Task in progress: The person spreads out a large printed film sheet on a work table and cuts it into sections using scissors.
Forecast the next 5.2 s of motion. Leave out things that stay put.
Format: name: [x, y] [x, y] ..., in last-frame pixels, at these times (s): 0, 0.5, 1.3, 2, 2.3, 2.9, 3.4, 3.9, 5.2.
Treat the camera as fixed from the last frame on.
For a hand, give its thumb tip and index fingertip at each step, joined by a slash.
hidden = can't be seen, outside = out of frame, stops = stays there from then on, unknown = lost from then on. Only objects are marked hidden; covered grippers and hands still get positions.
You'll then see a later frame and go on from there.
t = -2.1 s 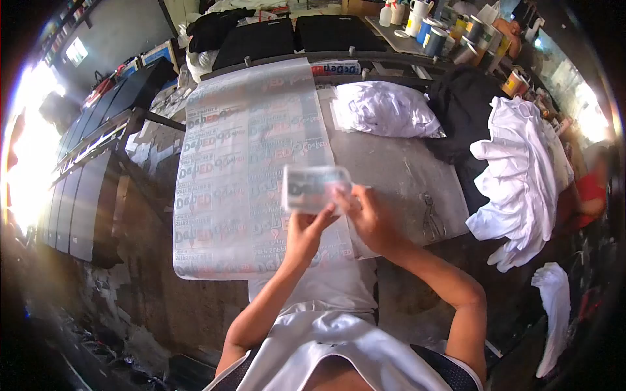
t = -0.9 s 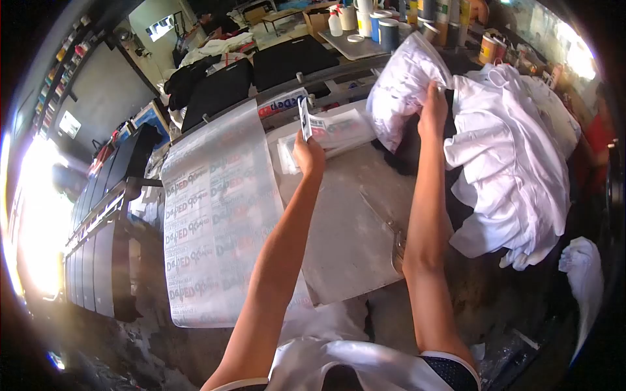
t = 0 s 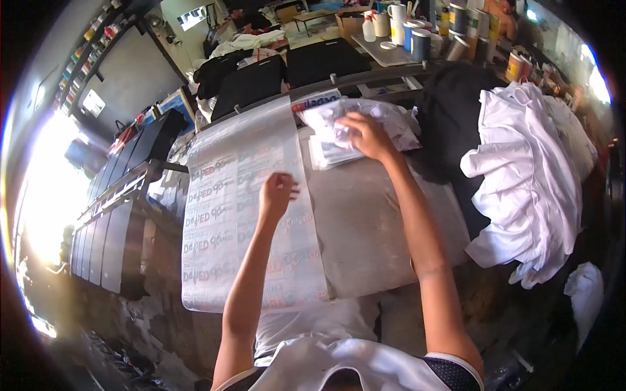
large printed film sheet: [245, 205] [245, 205] [258, 232] [253, 233] [257, 223] [250, 215] [277, 250] [413, 225] [376, 252]
plastic bag of white fabric: [364, 121] [341, 142] stops
left hand: [289, 178]/[291, 176] [242, 328]/[251, 324] [273, 290]/[284, 280] [270, 328]/[278, 328] [268, 337]/[275, 334] [270, 361]/[264, 357] [232, 373]/[225, 365] [199, 291]/[211, 269] [184, 241]/[189, 228]
right hand: [350, 132]/[340, 117] [306, 179]/[293, 148] [314, 244]/[315, 239] [280, 177]/[287, 175] [283, 110]/[288, 108] [264, 79]/[266, 76] outside [593, 103]/[592, 98] unknown

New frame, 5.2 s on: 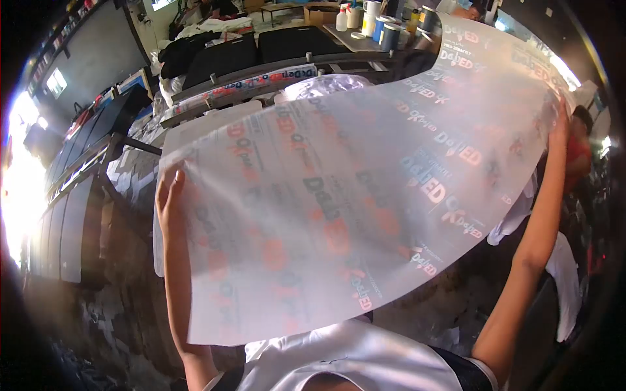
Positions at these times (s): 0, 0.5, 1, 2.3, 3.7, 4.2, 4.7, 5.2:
large printed film sheet: [367, 191] [361, 136] [383, 150] [355, 158] [332, 186] stops
metal scissors: hidden hidden hidden hidden [390, 281] [331, 305] [314, 298] [307, 278]
left hand: [178, 171]/[182, 161] [228, 147]/[232, 151] [247, 152]/[231, 136] [266, 184]/[258, 164] [273, 229]/[263, 201] [275, 229]/[265, 200] [276, 230]/[266, 203] [285, 237]/[275, 204]
right hand: [562, 98]/[559, 95] [550, 102]/[546, 103] [532, 122]/[545, 131] [405, 201]/[404, 183] [389, 302]/[388, 301] [341, 331]/[339, 332] [317, 326]/[318, 323] [309, 302]/[308, 305]

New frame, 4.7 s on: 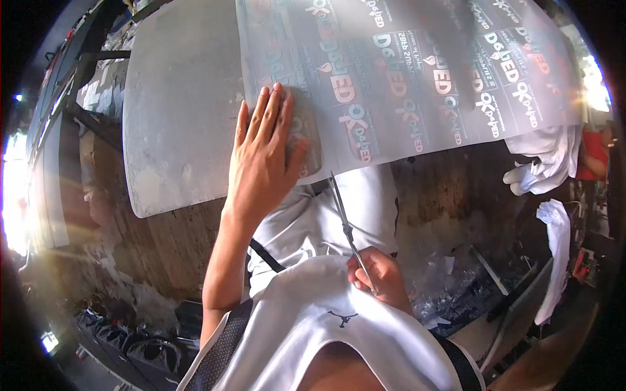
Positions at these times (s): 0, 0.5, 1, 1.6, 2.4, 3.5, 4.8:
metal scissors: [348, 232] [343, 206] [341, 203] [342, 206] [338, 186] [334, 162] [329, 140]
left hand: [306, 138]/[290, 95] [319, 148]/[306, 97] [325, 159]/[306, 97] stops
right hand: [353, 272]/[351, 267] [349, 246]/[343, 246] [351, 245]/[345, 245] [350, 249]/[345, 253] [346, 227]/[340, 232] [346, 202]/[341, 209] [339, 177]/[334, 186]

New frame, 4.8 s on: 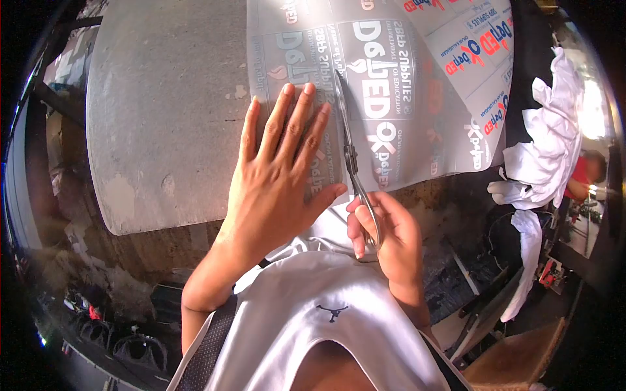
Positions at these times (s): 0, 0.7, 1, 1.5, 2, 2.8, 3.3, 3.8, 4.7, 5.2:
metal scissors: [351, 158] [348, 142] [347, 132] [344, 118] [341, 91] [335, 43] [328, 17] [322, 5] [319, 2] [312, 0]
right hand: [362, 206]/[351, 210] [360, 189]/[352, 200] [360, 181]/[351, 193] [359, 164]/[350, 176] [355, 137]/[346, 149] [349, 72]/[335, 93] [337, 42]/[329, 64] [334, 23]/[330, 46] [335, 11]/[330, 31] [340, 2]/[330, 25]

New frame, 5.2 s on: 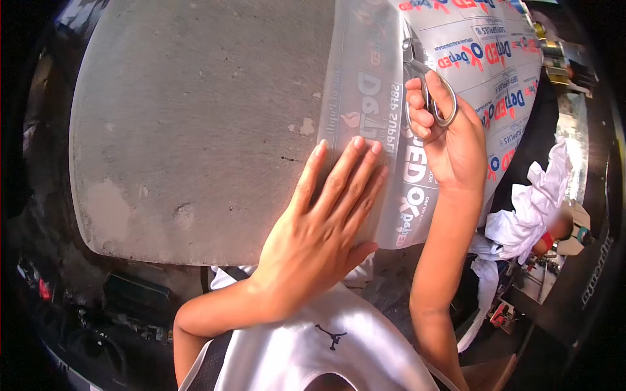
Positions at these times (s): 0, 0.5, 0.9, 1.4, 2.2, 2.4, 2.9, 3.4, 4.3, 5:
large printed film sheet: [465, 83] [465, 83] [446, 69] [402, 46] [559, 151] [526, 108] stops
metal scissors: [411, 54] [412, 56] [419, 62] [414, 73] [410, 53] [393, 45] [421, 57] [423, 53] [424, 50] [422, 35]
left hand: [373, 252]/[383, 170] [381, 245]/[384, 174] outside outside [588, 258]/[591, 233] [556, 278]/[561, 262] [399, 21]/outside [390, 29]/outside [390, 31]/outside [385, 31]/outside
right hand: [441, 74]/[414, 86] [433, 75]/[411, 87] [420, 77]/[408, 96] [411, 70]/[400, 84] [396, 58]/[385, 77] [375, 52]/[367, 69] [411, 63]/[397, 79] [417, 64]/[402, 79] [421, 47]/[405, 65] [421, 40]/[406, 55]

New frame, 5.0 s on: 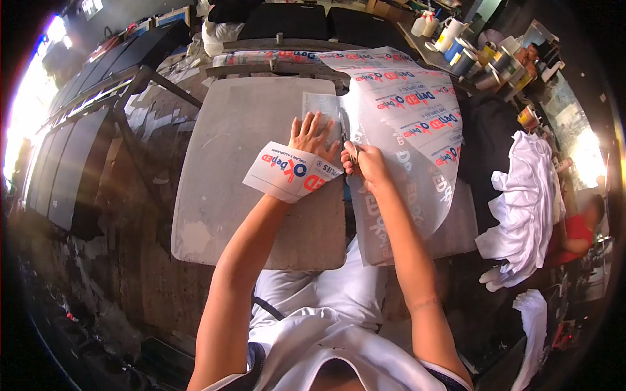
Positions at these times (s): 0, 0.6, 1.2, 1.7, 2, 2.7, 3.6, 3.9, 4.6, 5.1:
large printed film sheet: [401, 147] [401, 147] [401, 147] [401, 147] [401, 147] [394, 137] [446, 151] [428, 170] [435, 167] [435, 167]
metal scissors: [346, 139] [347, 138] [347, 138] [350, 142] [357, 147] [323, 66] [577, 195] [561, 221] [355, 131] [343, 130]
left hand: [335, 144]/[331, 119] [335, 143]/[331, 119] [328, 118]/[322, 99] [327, 112]/[330, 93] [328, 115]/[334, 98] [336, 120]/[336, 101] [339, 124]/[341, 101] [330, 117]/[338, 104] unknown

